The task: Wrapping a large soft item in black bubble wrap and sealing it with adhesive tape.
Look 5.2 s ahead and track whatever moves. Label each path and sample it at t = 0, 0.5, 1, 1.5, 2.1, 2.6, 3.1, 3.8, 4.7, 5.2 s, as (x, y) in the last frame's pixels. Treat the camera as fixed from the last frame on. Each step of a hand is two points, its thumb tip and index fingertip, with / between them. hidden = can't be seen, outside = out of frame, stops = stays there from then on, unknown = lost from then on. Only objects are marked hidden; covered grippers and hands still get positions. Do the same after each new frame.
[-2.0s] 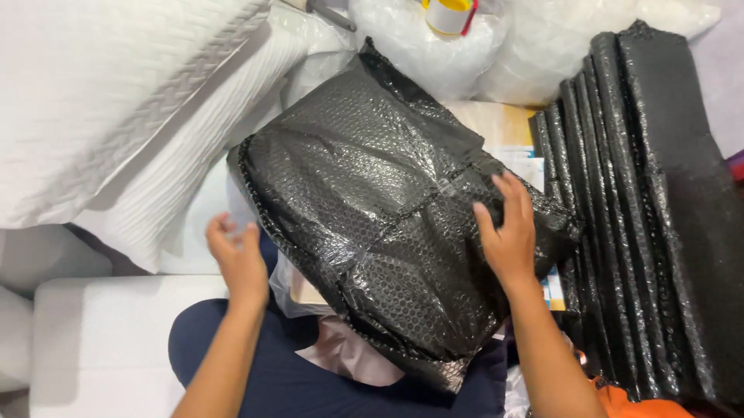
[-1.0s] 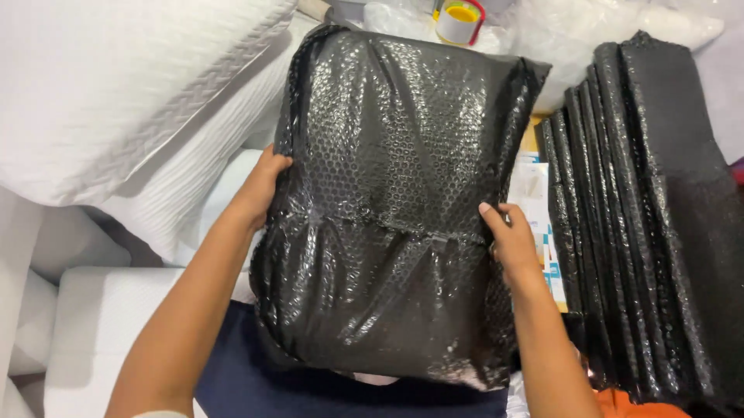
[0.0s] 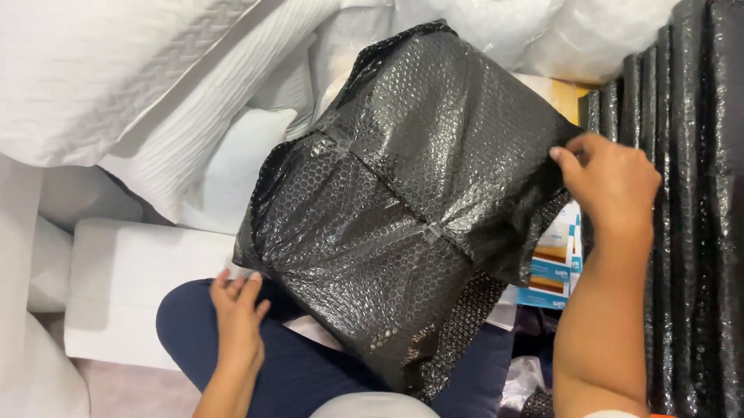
black bubble-wrapped package: (401, 203) (385, 220) (374, 203) (402, 173) (408, 185) (402, 194) (418, 177) stops
colorful tape dispenser with tape roll: outside outside outside outside outside outside outside outside (405, 168) (423, 257)
left hand: (253, 279)/(229, 268) (291, 287)/(282, 270) (229, 170)/(223, 164) (309, 132)/(276, 94) (367, 225)/(373, 186) (378, 266)/(390, 213) (361, 158)/(358, 125) (390, 29)/(397, 17) (400, 188)/(400, 148) (418, 274)/(421, 217)
right hand: (561, 155)/(574, 157) (521, 124)/(530, 133) (557, 201)/(571, 212) (536, 243)/(572, 234) (439, 273)/(456, 250) (415, 276)/(418, 252) (436, 232)/(446, 207) outside (442, 226)/(462, 194) (443, 233)/(451, 235)

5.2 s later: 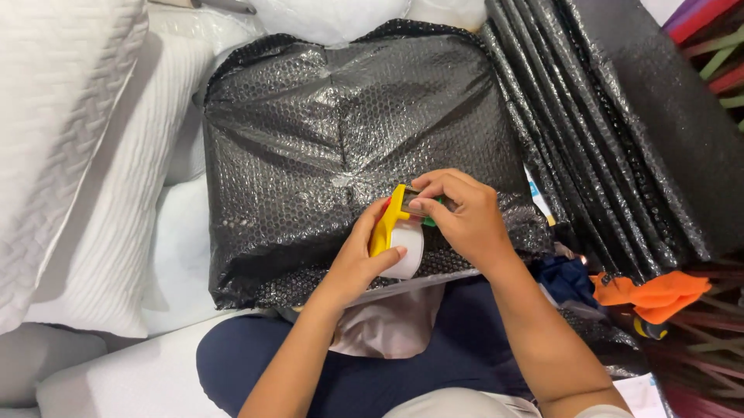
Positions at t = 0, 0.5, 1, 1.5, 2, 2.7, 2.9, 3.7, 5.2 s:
colorful tape dispenser with tape roll: (400, 232) (398, 244) (400, 253) (392, 260) (384, 265) (377, 267) (377, 267) (377, 264) outside
left hand: (407, 252)/(388, 198) (400, 223)/(398, 208) (404, 236)/(406, 218) (396, 242)/(404, 227) (395, 243)/(399, 237) (384, 245)/(386, 237) (383, 247)/(385, 237) (381, 245)/(380, 232) (214, 36)/(241, 28)
right hand: (413, 203)/(422, 203) (413, 216)/(424, 219) (415, 228)/(423, 229) (414, 228)/(422, 232) (405, 225)/(416, 233) (397, 234)/(400, 242) (396, 235)/(400, 242) (395, 232)/(397, 236) (366, 19)/(366, 9)

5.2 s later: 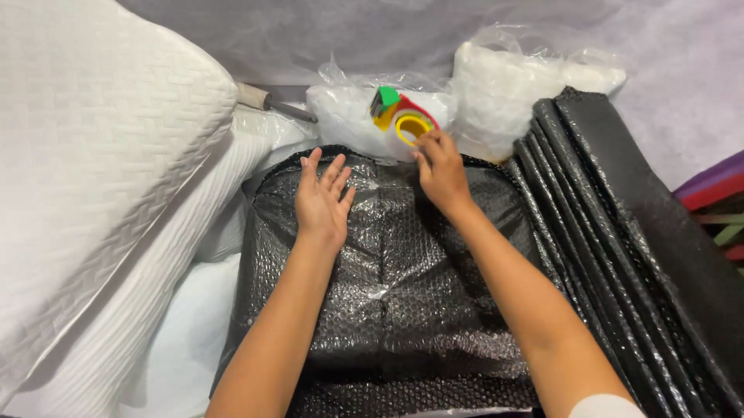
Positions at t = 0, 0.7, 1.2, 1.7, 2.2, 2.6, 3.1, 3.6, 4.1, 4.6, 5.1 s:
black bubble-wrapped package: (384, 279) (384, 279) (384, 279) (384, 279) (384, 279) (384, 279) (418, 280) (418, 273) (424, 281) (426, 281) (420, 283)
colorful tape dispenser with tape roll: (405, 122) (416, 80) (423, 112) hidden hidden hidden hidden hidden hidden hidden hidden
piece of clear tape: hidden hidden (399, 296) (407, 357) (409, 410) (418, 391) (459, 378) (440, 385) (441, 379) stops
left hand: (300, 156)/(316, 148) (341, 179)/(346, 162) (414, 298)/(411, 286) (397, 348)/(401, 349) (415, 412)/(403, 346) (419, 398)/(414, 387) (395, 391)/(399, 370) (389, 385)/(392, 384) (406, 385)/(405, 382) (409, 378)/(416, 370) (411, 377)/(416, 369)
right hand: (415, 154)/(417, 147) (425, 105)/(438, 79) (407, 297)/(418, 249) (408, 407)/(422, 315) (422, 391)/(402, 401) (421, 387)/(421, 386) (463, 387)/(464, 376) (440, 389)/(441, 372) (447, 381)/(443, 374) stops

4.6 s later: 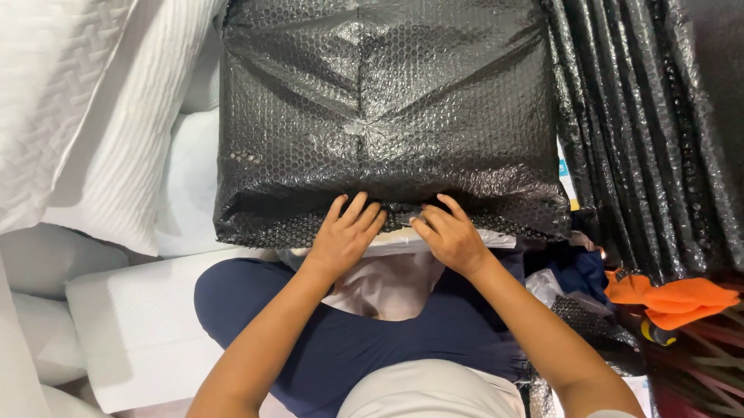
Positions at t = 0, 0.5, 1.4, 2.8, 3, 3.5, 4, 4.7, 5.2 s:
black bubble-wrapped package: (387, 114) (379, 116) (369, 110) (350, 111) (347, 108) stops
piece of clear tape: (403, 218) (406, 217) (407, 193) (422, 186) (410, 221) (392, 199) (387, 193) (387, 195) (384, 189)
left hand: (376, 222)/(383, 215) (374, 220)/(381, 213) (376, 199)/(380, 190) (363, 188)/(363, 191) (363, 185)/(362, 189) stops
right hand: (418, 219)/(411, 219) (419, 220)/(414, 220) (415, 193)/(413, 192) (412, 200)/(428, 188) (402, 242)/(412, 233) (400, 192)/(401, 194) (395, 185)/(396, 190) (396, 187)/(396, 194) (393, 183)/(393, 183)

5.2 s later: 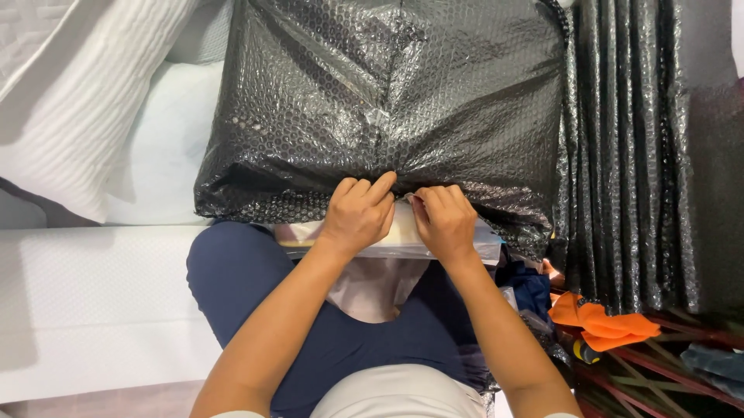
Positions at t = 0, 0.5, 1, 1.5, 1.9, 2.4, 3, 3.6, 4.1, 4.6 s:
black bubble-wrapped package: (388, 107) (386, 105) (390, 103) (392, 107) (393, 108) (391, 103) (409, 111) (408, 119) (409, 112) (399, 104)
left hand: (390, 190)/(386, 198) (391, 189)/(386, 193) (404, 194)/(393, 185) (409, 192)/(389, 187) (410, 193)/(391, 190) (401, 196)/(388, 197) (503, 236)/(510, 218) (502, 223)/(510, 219) (508, 236)/(508, 232) (514, 237)/(521, 232)
right hand: (414, 194)/(415, 195) (413, 192)/(418, 192) (409, 192)/(422, 190) (409, 196)/(434, 194) (423, 195)/(449, 193) (487, 233)/(517, 216) (552, 230)/(550, 224) (562, 242)/(553, 235) (535, 238)/(536, 226) (539, 241)/(535, 222)

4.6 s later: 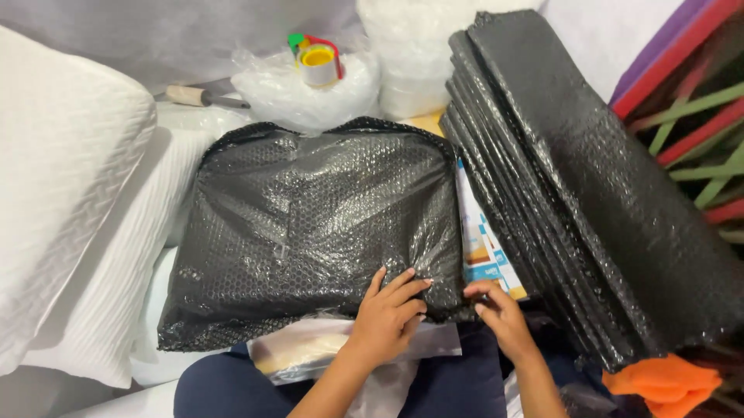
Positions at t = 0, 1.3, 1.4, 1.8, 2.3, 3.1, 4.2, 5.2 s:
black bubble-wrapped package: (320, 232) (278, 232) stops
colorful tape dispenser with tape roll: (317, 60) (317, 50) (310, 49) (221, 212) (252, 279) (265, 292) (267, 297) (260, 300)
left hand: (417, 318)/(421, 311) (227, 189)/(232, 175) (227, 190)/(232, 176) (213, 214)/(242, 193) (257, 253)/(284, 239) (294, 260)/(311, 240) (293, 272)/(315, 247) (303, 279)/(316, 262)
right hand: (479, 312)/(469, 295) (334, 71)/(340, 57) (332, 76)/(340, 63) (280, 233)/(285, 225) (284, 272)/(303, 228) (300, 255)/(307, 256) (318, 250)/(323, 252) (320, 252)/(331, 256)

